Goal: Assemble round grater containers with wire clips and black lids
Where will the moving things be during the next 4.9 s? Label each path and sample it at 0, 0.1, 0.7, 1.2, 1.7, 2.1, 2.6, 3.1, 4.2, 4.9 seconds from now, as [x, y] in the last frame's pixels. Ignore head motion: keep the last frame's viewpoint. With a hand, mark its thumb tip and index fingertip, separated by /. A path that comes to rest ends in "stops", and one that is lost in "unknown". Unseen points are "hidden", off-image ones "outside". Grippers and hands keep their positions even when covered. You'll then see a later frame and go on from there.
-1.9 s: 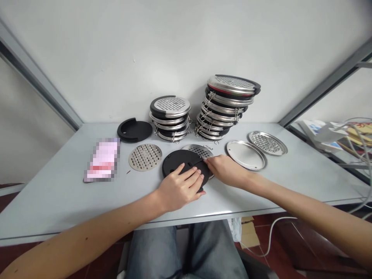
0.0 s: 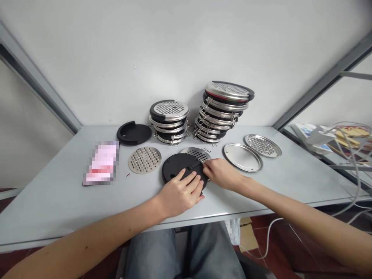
black plastic lid: [184, 171] [184, 171] [187, 172] [185, 167] [186, 162] [181, 156] [171, 152] [149, 132] [187, 153] [111, 128]
small wire clip: hidden hidden [208, 156] [217, 145] [208, 145] hidden hidden hidden hidden hidden
left hand: [204, 195]/[203, 183] [204, 195]/[203, 183] [207, 198]/[205, 185] [205, 189]/[204, 177] [202, 181]/[203, 168] [188, 161]/[188, 152] [180, 163]/[182, 144] [129, 118]/[137, 119] [191, 178]/[197, 168] [118, 135]/[111, 128]
right hand: [205, 167]/[209, 174] [204, 167]/[208, 174] [210, 158]/[214, 169] [222, 146]/[219, 148] [211, 140]/[205, 141] [195, 154]/[187, 144] [193, 146]/[188, 145] [192, 155]/[188, 141] [202, 135]/[203, 146] [197, 141]/[191, 148]

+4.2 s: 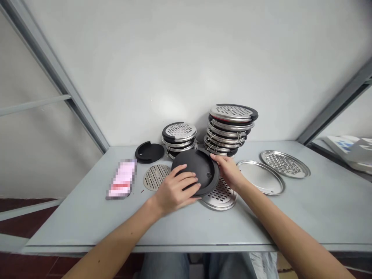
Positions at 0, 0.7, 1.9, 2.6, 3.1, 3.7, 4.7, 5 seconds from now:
black plastic lid: [195, 172] [132, 151] [149, 149] stops
left hand: [199, 197]/[204, 188] [137, 157]/[132, 151] [158, 156]/[157, 151] [157, 160]/[157, 154] [154, 164]/[155, 158] [157, 162]/[156, 158] [151, 164]/[151, 157] [154, 161]/[153, 153]
right hand: [209, 155]/[211, 165] [205, 160]/[200, 167] [204, 167]/[200, 171] [200, 169]/[198, 174] [199, 171]/[198, 175] [199, 172]/[197, 178] stops

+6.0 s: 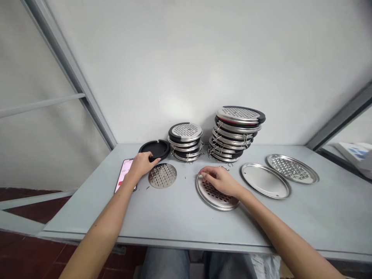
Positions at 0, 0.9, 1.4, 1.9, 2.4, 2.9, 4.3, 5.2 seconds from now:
left hand: [159, 158]/[153, 158] [162, 158]/[159, 157] [157, 154]/[155, 153] [153, 157]/[151, 155] [142, 154]/[144, 151] stops
right hand: [203, 173]/[200, 178] [202, 174]/[200, 179] [202, 174]/[200, 178] [172, 168]/[166, 163] [156, 164]/[153, 161] [158, 168]/[152, 163] [158, 164]/[155, 161] [157, 165]/[151, 162]

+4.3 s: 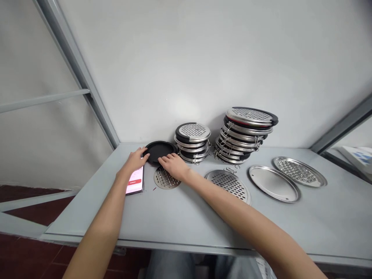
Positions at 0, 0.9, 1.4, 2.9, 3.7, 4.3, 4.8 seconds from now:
left hand: [148, 154]/[148, 149] [146, 154]/[150, 150] [148, 155]/[150, 153] [166, 162]/[165, 154] [167, 160]/[163, 151] [168, 158]/[167, 154] [167, 153]/[166, 148]
right hand: [164, 164]/[161, 161] [163, 165]/[157, 162] [166, 157]/[163, 157] [222, 165]/[215, 162] [228, 163]/[221, 160] [226, 170]/[221, 170] [228, 169]/[221, 167]

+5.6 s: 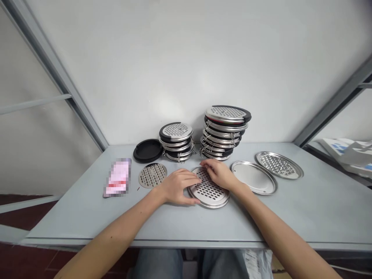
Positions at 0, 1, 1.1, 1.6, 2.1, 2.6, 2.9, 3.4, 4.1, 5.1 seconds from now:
round steel grater container: [209, 187] [201, 181] [200, 179] [199, 172] [196, 170] [197, 171] [197, 171] [198, 170] [198, 178] [199, 180]
left hand: [200, 204]/[203, 183] [193, 204]/[196, 178] [194, 200]/[196, 177] [191, 180]/[192, 168] [190, 175]/[190, 166] [192, 178]/[195, 167] [191, 178]/[192, 159] [193, 179]/[192, 159] [195, 196]/[197, 178] [196, 200]/[198, 181]
right hand: [207, 167]/[200, 166] [202, 166]/[199, 167] [202, 164]/[199, 167] [206, 161]/[200, 163] [201, 174]/[198, 167] [202, 174]/[199, 169] [202, 174]/[200, 170] [202, 177]/[200, 169] [200, 194]/[195, 184] [200, 197]/[198, 189]

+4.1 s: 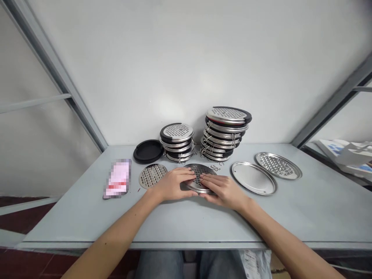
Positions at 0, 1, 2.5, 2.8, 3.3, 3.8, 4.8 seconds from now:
left hand: [197, 197]/[198, 179] [198, 201]/[200, 182] [194, 186]/[198, 174] [196, 186]/[198, 175] [196, 186]/[199, 175] [197, 187]/[199, 173] [198, 189]/[199, 177]
right hand: [202, 195]/[197, 185] [202, 197]/[200, 189] [209, 184]/[205, 174] [208, 183]/[205, 174] [209, 182]/[205, 174] [208, 181]/[204, 170] [206, 187]/[201, 175]

